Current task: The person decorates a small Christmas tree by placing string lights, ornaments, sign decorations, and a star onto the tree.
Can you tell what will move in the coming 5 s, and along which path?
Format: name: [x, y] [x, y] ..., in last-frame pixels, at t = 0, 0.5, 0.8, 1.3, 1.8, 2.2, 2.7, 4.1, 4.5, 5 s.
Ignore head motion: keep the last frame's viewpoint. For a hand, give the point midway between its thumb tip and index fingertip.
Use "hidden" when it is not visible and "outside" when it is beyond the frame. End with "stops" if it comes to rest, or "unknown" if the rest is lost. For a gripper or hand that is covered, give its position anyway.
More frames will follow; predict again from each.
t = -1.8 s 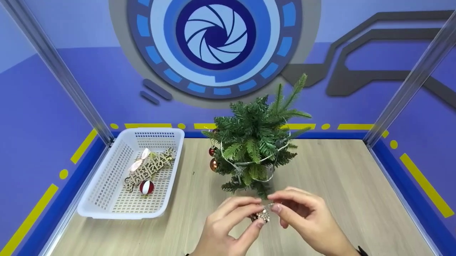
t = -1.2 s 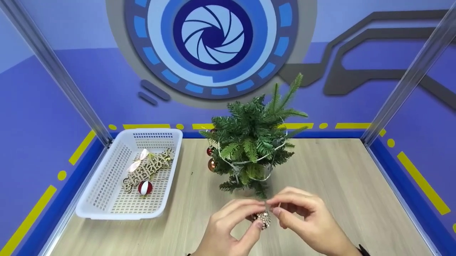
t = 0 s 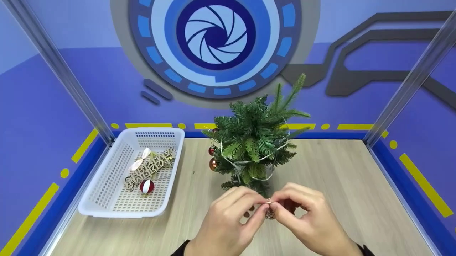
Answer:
white-tipped pine cone ornament: [270, 213] [267, 210] [263, 193] [261, 180] [259, 172] stops
left hand: [269, 207] [263, 202] [261, 188] [255, 172] [253, 166] [252, 162] [254, 164] [173, 157] [157, 173] [155, 181]
right hand: [273, 206] [272, 202] [271, 187] [268, 171] [264, 164] [265, 160] [265, 161] [307, 182] [311, 185] [304, 193]

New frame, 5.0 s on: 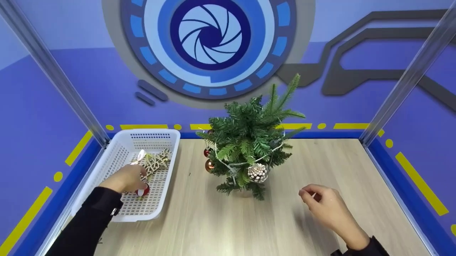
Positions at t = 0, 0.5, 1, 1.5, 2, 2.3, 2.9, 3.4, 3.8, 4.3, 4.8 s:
red and white ball ornament: [143, 190] [143, 191] [154, 169] [171, 160] [204, 181] [234, 213] [244, 216] [246, 219] [260, 221] stops
left hand: [150, 184] [153, 191] [162, 174] [177, 166] [210, 192] [240, 221] [251, 223] [253, 225] [259, 224] [262, 218] [261, 219]
right hand: [301, 194] [299, 196] [299, 197] [292, 200] [277, 210] [268, 214] [270, 211] [271, 209] [266, 212] [264, 216] [267, 217]

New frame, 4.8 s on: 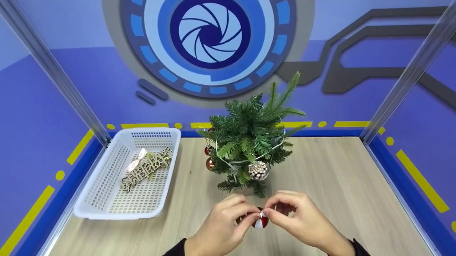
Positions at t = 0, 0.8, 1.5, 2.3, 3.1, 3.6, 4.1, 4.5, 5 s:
red and white ball ornament: [260, 220] [260, 219] [260, 219] [261, 211] [261, 209] [260, 211] [261, 206] stops
left hand: [262, 216] [260, 214] [260, 211] [261, 203] [259, 200] stops
right hand: [268, 214] [265, 211] [269, 209] [271, 200] [270, 198] [268, 201] [268, 195] [269, 194] [268, 198]

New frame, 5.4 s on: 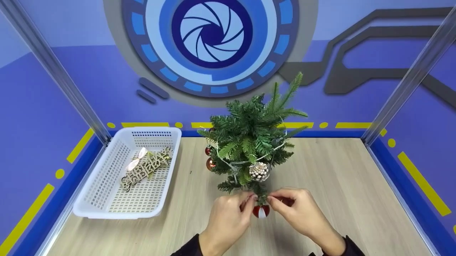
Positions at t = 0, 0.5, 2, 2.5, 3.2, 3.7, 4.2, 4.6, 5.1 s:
white-tipped pine cone ornament: [259, 171] [259, 171] [259, 171] [259, 171] [232, 167] [220, 159] stops
red and white ball ornament: [261, 210] [258, 209] [258, 209] [258, 209] [236, 206] [221, 200] stops
left hand: [259, 200] [250, 204] [238, 197] [240, 194] [232, 182] [230, 179] [222, 198] [237, 214] [247, 203]
right hand: [269, 201] [275, 197] [263, 182] [261, 184] [256, 183] [258, 184] [268, 181] [263, 182] [260, 183]

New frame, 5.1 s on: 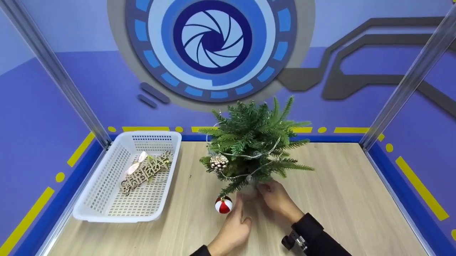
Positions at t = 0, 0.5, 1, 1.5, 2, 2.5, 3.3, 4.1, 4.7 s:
white-tipped pine cone ornament: [219, 163] [212, 156] [204, 139] [205, 138] [206, 141] [207, 146] [204, 136] [205, 131] [206, 131]
red and white ball ornament: [224, 205] [217, 199] [206, 180] [206, 179] [207, 183] [208, 187] [207, 178] [206, 170] [206, 171]
left hand: [246, 207] [242, 205] [239, 199] [238, 198] [239, 200] [239, 202] [238, 198] stops
right hand: [260, 187] [259, 188] [257, 190] [257, 189] [258, 195] [258, 191] [256, 191] [257, 193] [258, 198]

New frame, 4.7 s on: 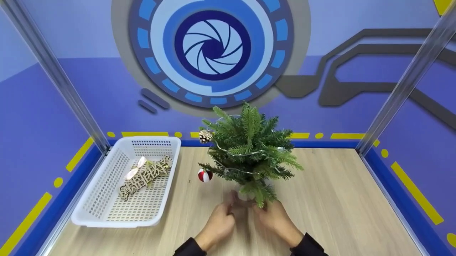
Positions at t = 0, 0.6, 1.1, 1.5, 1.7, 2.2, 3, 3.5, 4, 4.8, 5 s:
pale pink ribbon bow: [138, 168] [138, 168] [138, 168] [138, 168] [138, 168] [138, 168] [138, 168] [138, 167] [136, 170] [137, 133] [148, 134]
left hand: [236, 203] [237, 207] [237, 206] [238, 213] [230, 216] [186, 189] [138, 155] [136, 177] [135, 178] [137, 137] [146, 140]
right hand: [257, 203] [258, 201] [257, 206] [263, 205] [268, 205] [276, 206] [277, 206] [278, 207] [277, 207] [282, 205] [290, 199]

